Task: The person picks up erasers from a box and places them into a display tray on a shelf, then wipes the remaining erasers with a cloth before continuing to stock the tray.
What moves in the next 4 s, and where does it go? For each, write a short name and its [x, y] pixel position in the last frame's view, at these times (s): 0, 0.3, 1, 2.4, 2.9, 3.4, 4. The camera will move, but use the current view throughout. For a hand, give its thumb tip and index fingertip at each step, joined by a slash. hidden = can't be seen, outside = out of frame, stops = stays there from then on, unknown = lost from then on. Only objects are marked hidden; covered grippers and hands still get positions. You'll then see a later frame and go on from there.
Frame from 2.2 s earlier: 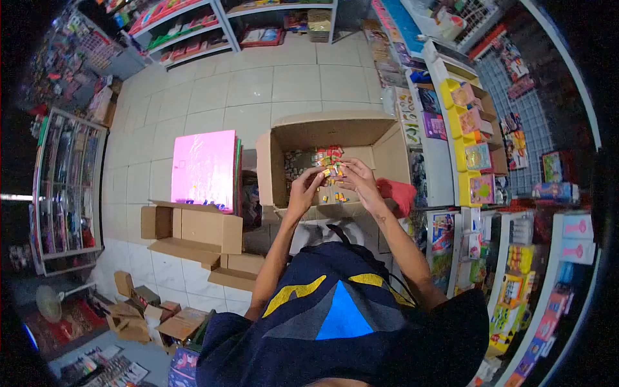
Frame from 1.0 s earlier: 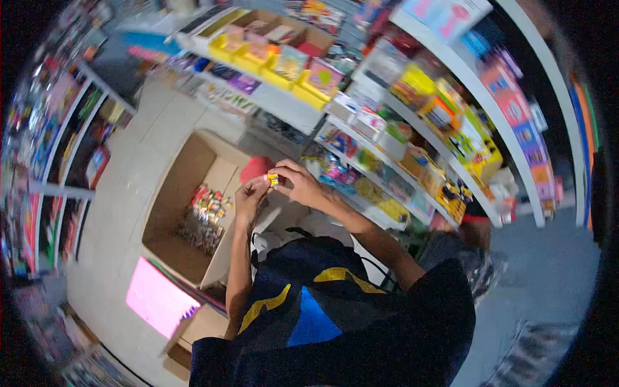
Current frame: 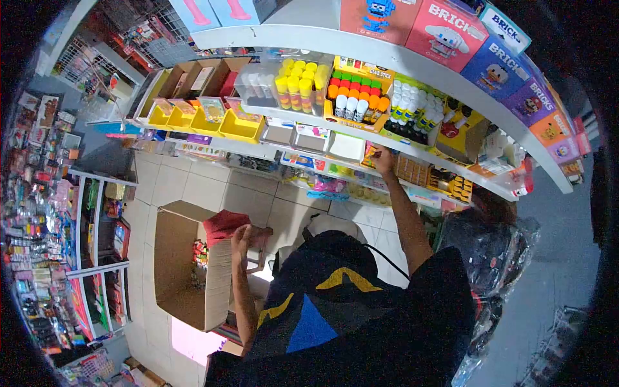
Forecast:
left hand: [248, 227]/[248, 224] [247, 235]/[247, 232] [226, 250]/[223, 248] [209, 313]/[210, 306] [205, 311]/[202, 304] stops
right hand: [369, 156]/[374, 148] [368, 153]/[373, 147] [355, 149]/[357, 148] [225, 252]/[227, 246] [229, 261]/[226, 254] [233, 256]/[232, 252] [233, 259]/[231, 252]

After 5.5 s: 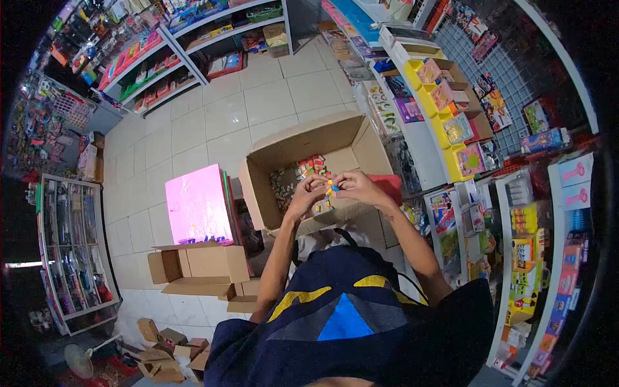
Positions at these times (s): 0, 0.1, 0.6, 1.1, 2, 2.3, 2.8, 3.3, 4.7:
bunch of yellow and blue erasers: [332, 187] [332, 186] [336, 185] [349, 188] [441, 224] [464, 255] [477, 276] [476, 268] [471, 268]
left hand: [328, 187]/[328, 181] [326, 186]/[324, 178] [326, 191]/[323, 180] [342, 191]/[343, 183] [439, 225]/[437, 216] [462, 254]/[462, 248] [456, 258]/[456, 252] [417, 242]/[413, 238] [406, 247]/[402, 243]
right hand: [336, 196]/[335, 187] [336, 195]/[335, 186] [342, 187]/[341, 181] [352, 194]/[358, 182] [434, 234]/[446, 226] [458, 262]/[468, 254] [473, 277]/[479, 274] [472, 267]/[476, 265] [469, 265]/[471, 264]

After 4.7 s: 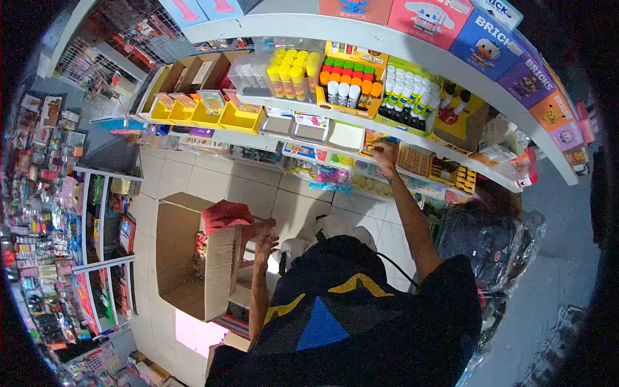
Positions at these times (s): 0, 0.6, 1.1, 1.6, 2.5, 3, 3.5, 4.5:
bunch of yellow and blue erasers: hidden hidden hidden hidden [214, 246] [214, 246] [218, 243] [162, 289]
left hand: [268, 238]/[271, 233] [272, 241]/[273, 240] [275, 244]/[274, 244] [270, 253]/[268, 249] [208, 297]/[205, 298] [208, 298]/[207, 293] [209, 300]/[208, 293] [163, 293]/[164, 288]
right hand: [370, 149]/[371, 146] [382, 139]/[383, 138] [368, 147]/[374, 145] [378, 139]/[378, 138] [181, 245]/[184, 243] [216, 245]/[214, 236] [221, 247]/[219, 237] [166, 291]/[158, 287]

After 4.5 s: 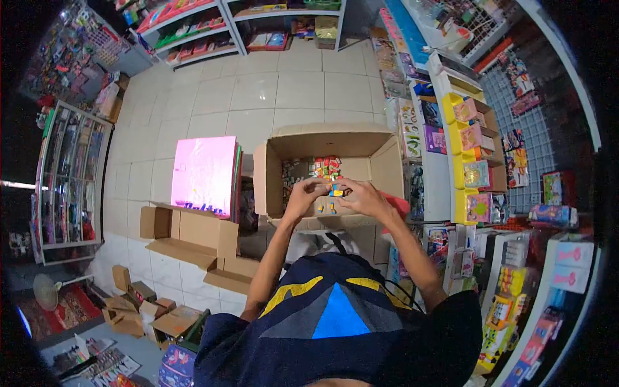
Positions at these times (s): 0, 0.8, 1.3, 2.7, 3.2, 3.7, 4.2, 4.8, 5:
bunch of yellow and blue erasers: [338, 191] [374, 204] [417, 244] [451, 310] stops
left hand: [326, 187]/[327, 183] [369, 205]/[369, 201] [413, 244]/[413, 240] [421, 273]/[418, 270] [425, 276]/[421, 275] [418, 276]/[413, 272] [419, 281]/[415, 276] [410, 274]/[407, 270] [408, 274]/[405, 272]
right hand: [340, 201]/[338, 183] [374, 213]/[380, 207] [408, 252]/[422, 248] [445, 308]/[450, 308] [446, 310]/[451, 310] stops

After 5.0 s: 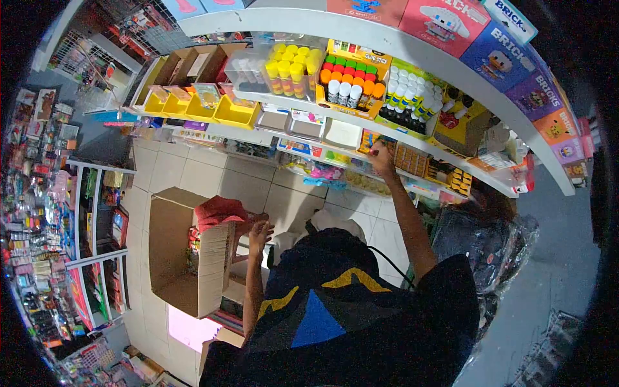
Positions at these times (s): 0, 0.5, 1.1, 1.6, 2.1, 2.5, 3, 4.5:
left hand: [265, 224]/[268, 222] [266, 224]/[267, 224] [265, 230]/[268, 227] [264, 230]/[267, 228] [267, 231]/[268, 228] [264, 233]/[265, 232] [218, 259]/[208, 256] [198, 301]/[201, 302]
right hand: [369, 154]/[372, 151] [364, 145]/[364, 134] [363, 146]/[369, 138] [370, 144]/[382, 132] [373, 145]/[377, 142] [374, 142]/[379, 137] [329, 159]/[334, 148] [222, 250]/[222, 242]

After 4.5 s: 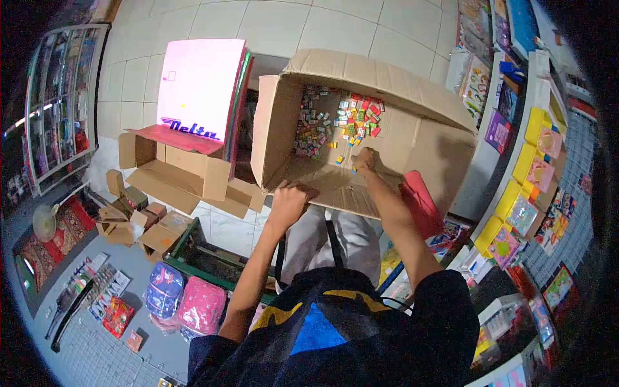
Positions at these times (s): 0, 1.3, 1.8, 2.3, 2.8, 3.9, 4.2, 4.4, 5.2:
bunch of yellow and blue erasers: [356, 165] [358, 192] [389, 224] [427, 281] [422, 322] [423, 314] [423, 315] [424, 316] hidden
left hand: [301, 199]/[300, 201] [347, 199]/[351, 182] [379, 227]/[383, 214] [424, 278]/[426, 269] [422, 320]/[424, 315] [387, 283]/[386, 272] [382, 288]/[380, 278] [383, 281]/[380, 272] [374, 270]/[371, 262]
right hand: [352, 157]/[361, 154] [357, 204]/[369, 182] [389, 235]/[401, 219] [415, 291]/[435, 291] [413, 327]/[426, 326] [420, 311]/[425, 312] [422, 312]/[427, 313] [423, 314]/[427, 316] [424, 305]/[429, 307]

